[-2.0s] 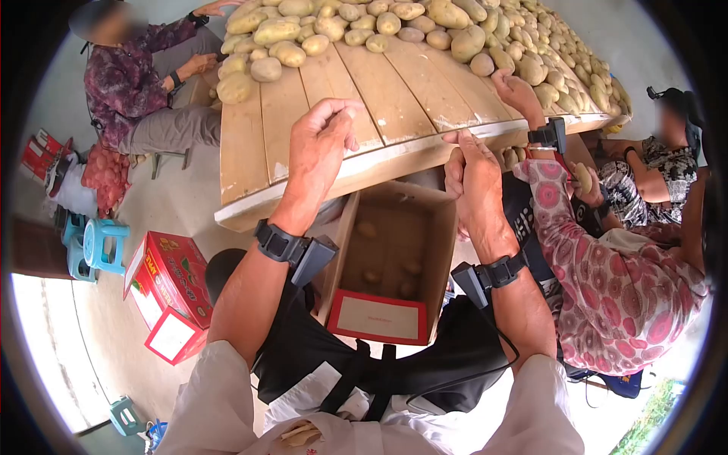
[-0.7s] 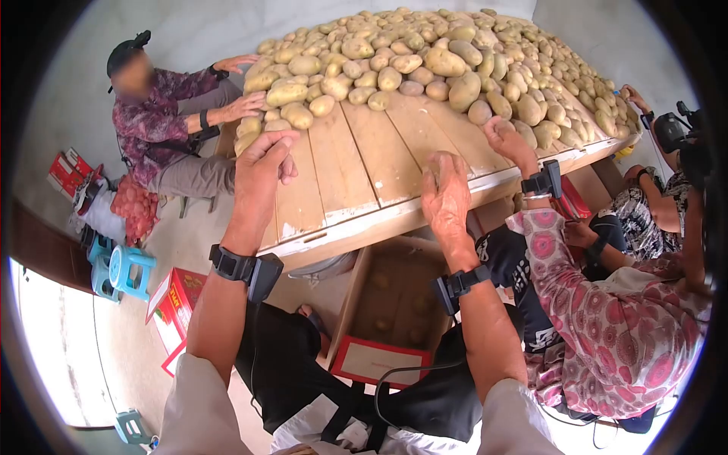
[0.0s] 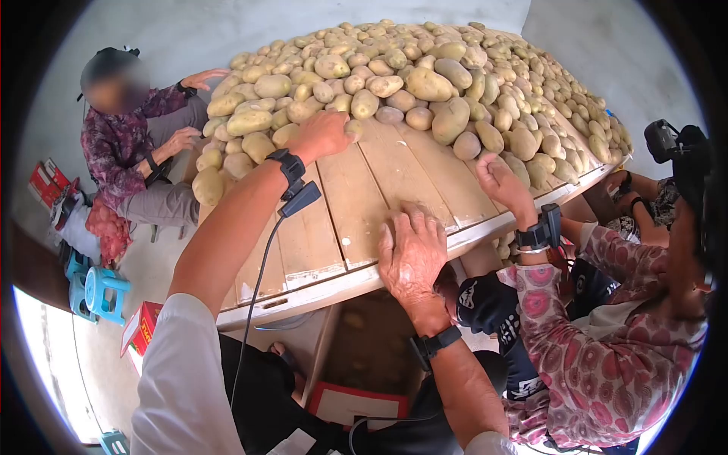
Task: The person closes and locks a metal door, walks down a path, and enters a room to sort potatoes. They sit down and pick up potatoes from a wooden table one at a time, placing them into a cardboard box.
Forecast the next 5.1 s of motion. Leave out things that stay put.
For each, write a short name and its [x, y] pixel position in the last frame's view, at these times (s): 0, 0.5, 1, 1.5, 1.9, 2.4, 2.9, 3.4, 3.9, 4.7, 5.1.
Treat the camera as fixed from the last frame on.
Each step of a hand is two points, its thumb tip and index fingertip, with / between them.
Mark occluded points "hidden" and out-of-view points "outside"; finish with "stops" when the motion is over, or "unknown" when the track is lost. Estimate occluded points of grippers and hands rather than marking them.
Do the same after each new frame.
small yellow potato: [354, 130] [344, 137] [337, 336] [366, 347] hidden hidden hidden hidden hidden hidden hidden
round greyish-brown potato: [466, 146] [466, 146] [466, 146] [466, 146] [466, 146] [466, 146] [466, 146] [466, 146] [466, 146] [462, 152] [433, 161]
large oblong tan potato: [450, 121] [450, 121] [450, 121] [450, 121] [450, 121] [450, 121] [450, 121] [450, 121] [448, 123] [442, 129] [433, 130]
long yellow potato: hidden hidden hidden hidden hidden hidden [512, 154] hidden hidden [486, 161] [459, 162]
left hand: [354, 136]/[347, 117] [342, 114]/[352, 125] [360, 310]/[362, 314] [371, 346]/[372, 341] [362, 347]/[363, 344] [404, 332]/[400, 326] [364, 291]/[366, 290] [303, 309]/[309, 307] [303, 321]/[304, 311] [320, 330]/[323, 321] [329, 315]/[333, 309]
right hand: [386, 230]/[397, 219] [383, 236]/[393, 224] [409, 231]/[405, 226] [436, 256]/[426, 257] [418, 247]/[409, 249] [435, 233]/[426, 228] [469, 212]/[481, 192] [463, 120]/[491, 101] [440, 117]/[463, 97] [439, 126]/[462, 105] [429, 126]/[457, 111]

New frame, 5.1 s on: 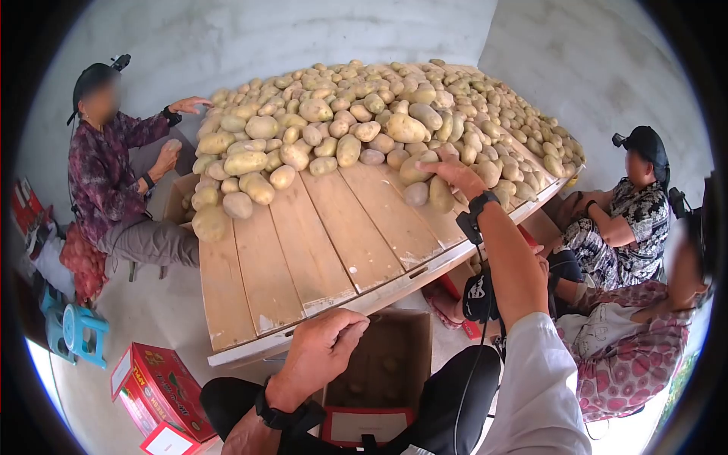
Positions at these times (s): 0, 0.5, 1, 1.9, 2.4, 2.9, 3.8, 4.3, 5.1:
round greyish-brown potato: [416, 195] [369, 216] [326, 258] [295, 283] [298, 283] [295, 282] [304, 291] [304, 289] [283, 282]
large oblong tan potato: [416, 168] [377, 188] [309, 228] stops
long yellow potato: [441, 193] [404, 221] [366, 254] stops
very large yellow blemished potato: [406, 129] [406, 129] [406, 129] [403, 127] [401, 133] [384, 181] [374, 195] stops
left hand: [364, 327]/[365, 322] [347, 293]/[334, 267] [335, 281]/[305, 246] [302, 292]/[281, 272] [305, 289]/[284, 268] [305, 289]/[285, 271] [295, 298]/[282, 270] [295, 299]/[281, 271] [289, 289]/[269, 271]
right hand: [416, 166]/[435, 150] [377, 195]/[394, 170] [321, 237]/[324, 207] [391, 144]/[401, 129] [393, 137]/[409, 124] [381, 180]/[389, 163] [336, 137]/[346, 119] [325, 148]/[332, 131] [297, 179]/[300, 162]

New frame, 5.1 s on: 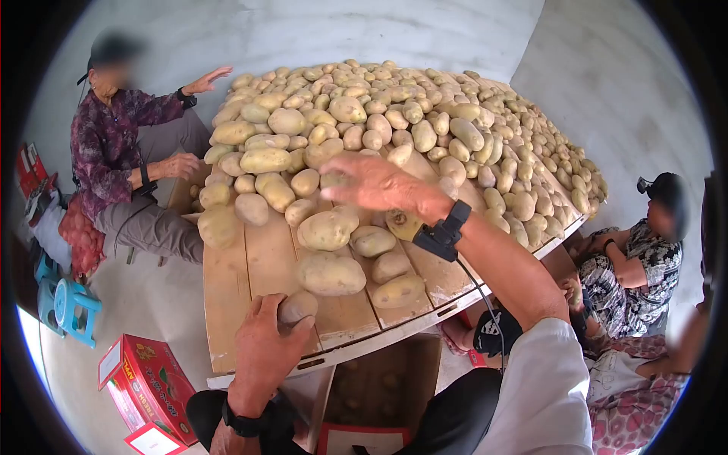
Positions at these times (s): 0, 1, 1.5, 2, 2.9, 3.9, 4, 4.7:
round greyish-brown potato: [298, 308] [298, 305] [296, 303] [297, 306] [300, 305] [289, 306] [286, 306] [283, 298]
greenish speckled potato: hidden [409, 169] [385, 190] [385, 190] [385, 190] [430, 214] [430, 216] [428, 207]
oblong pale yellow potato: hidden hidden hidden hidden hidden [371, 202] [370, 203] [382, 187]
left hand: [308, 322]/[285, 299] [305, 317]/[285, 297] [305, 317]/[285, 296] [303, 329]/[289, 295] [306, 323]/[291, 295] [296, 319]/[277, 302] [294, 317]/[275, 301] [291, 307]/[273, 296]
right hand: [328, 195]/[331, 172] [418, 174]/[427, 162] [431, 129]/[440, 120] [422, 136]/[438, 125] [410, 139]/[422, 139] [384, 196]/[378, 177] [379, 197]/[371, 180] [431, 145]/[450, 146]

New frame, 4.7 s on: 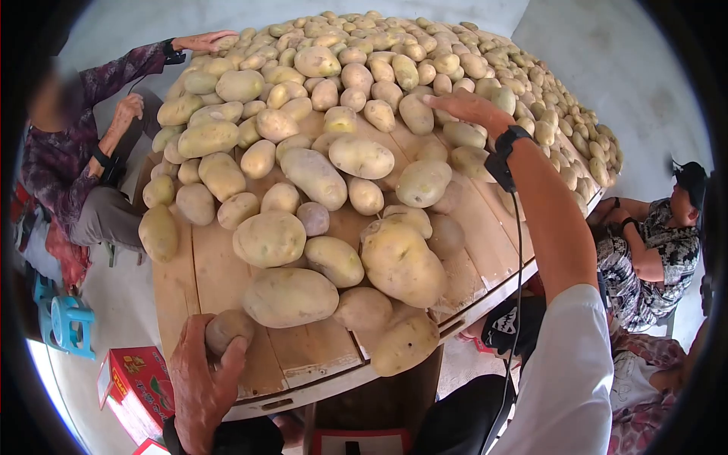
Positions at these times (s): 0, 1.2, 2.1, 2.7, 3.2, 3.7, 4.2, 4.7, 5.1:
round greyish-brown potato: [229, 331] [229, 335] [227, 332] [241, 363] [249, 359] [251, 349] outside hidden hidden
long yellow potato: [405, 345] [405, 345] [405, 345] [405, 345] [405, 345] [405, 345] [405, 345] [419, 349] [425, 338]
medium olive-yellow potato: hidden [481, 196] [477, 220] [487, 262] [488, 392] [386, 444] hidden hidden hidden
left hand: [238, 344]/[218, 327] [236, 346]/[214, 329] [237, 344]/[214, 330] [254, 381]/[229, 344] [263, 378]/[247, 348] [261, 352]/[245, 334] [383, 441]/[384, 440] [422, 386]/[427, 366] [426, 378]/[433, 350]
right hand: [427, 98]/[451, 99] [420, 148]/[415, 127] [468, 183]/[481, 163] [465, 275]/[503, 228] [514, 358]/[506, 337] [504, 357]/[494, 349] [537, 350]/[521, 337] [547, 351]/[531, 333] [555, 348]/[533, 330]

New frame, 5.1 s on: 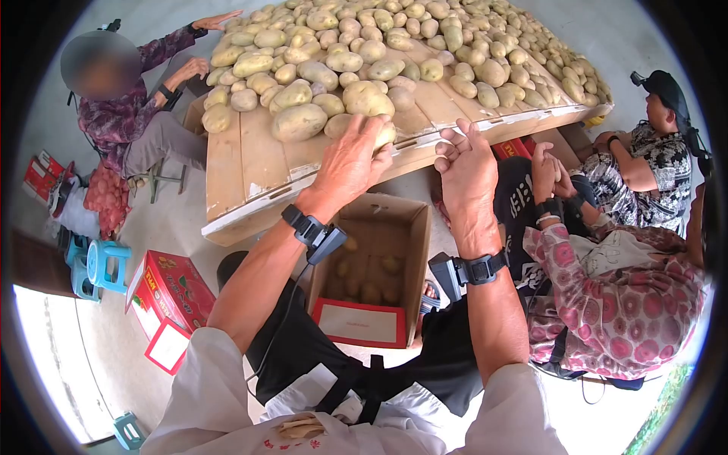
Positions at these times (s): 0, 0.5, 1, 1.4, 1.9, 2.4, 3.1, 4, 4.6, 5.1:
long yellow potato: [381, 134] [351, 169] [332, 166] [335, 172] [341, 176] [327, 237] hidden hidden hidden hidden
very large yellow blemished potato: [367, 100] [367, 100] [367, 100] [367, 100] [367, 100] [367, 100] [368, 97] [411, 95] [336, 128] [344, 153]
left hand: [380, 152]/[380, 127] [355, 134]/[366, 139] [323, 121]/[351, 138] [334, 132]/[357, 143] [346, 156]/[365, 152] [361, 167]/[363, 183] [241, 121]/[250, 118] [254, 116]/[264, 118] [321, 126]/[302, 108] [306, 118]/[332, 125]
right hand: [475, 128]/[457, 123] [458, 115]/[438, 115] [449, 108]/[426, 107] [450, 108]/[425, 104] [455, 108]/[431, 106] [440, 108]/[420, 104] [364, 105]/[387, 83] [430, 85]/[401, 85] [355, 109]/[333, 154] [399, 108]/[388, 100]

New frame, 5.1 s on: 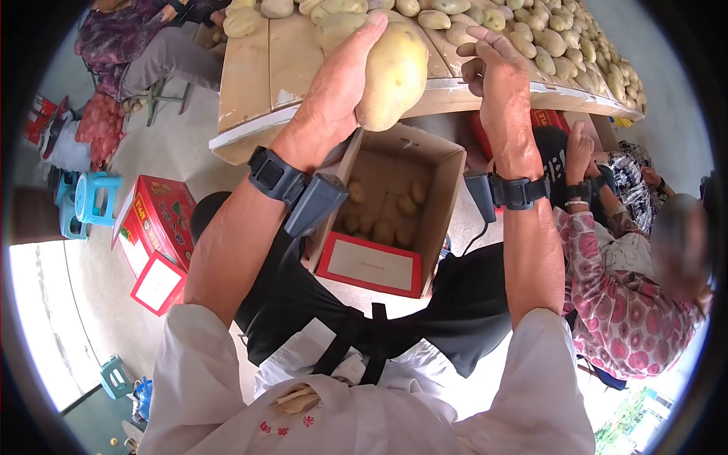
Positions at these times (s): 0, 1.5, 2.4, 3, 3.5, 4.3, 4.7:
large oblong tan potato: [339, 32] [339, 32] [339, 32] [368, 44] [358, 37] [437, 134] hidden
medium pinkish potato: hidden [440, 40] [471, 115] hidden hidden hidden hidden
very large yellow blemished potato: [391, 77] [398, 197] [398, 197] [398, 197] [398, 197] hidden hidden
left hand: [383, 21]/[408, 38] [282, 18]/[293, 7] [307, 4]/outside [367, 55]/[362, 13] [369, 1]/[378, 9] [447, 152]/[454, 137] [431, 137]/[438, 134]
right hand: [481, 45]/[468, 33] [458, 19]/[437, 19] [467, 74]/[459, 82] [506, 53]/[495, 56] [512, 50]/[499, 50] [517, 45]/[504, 47] [517, 47]/[505, 49]

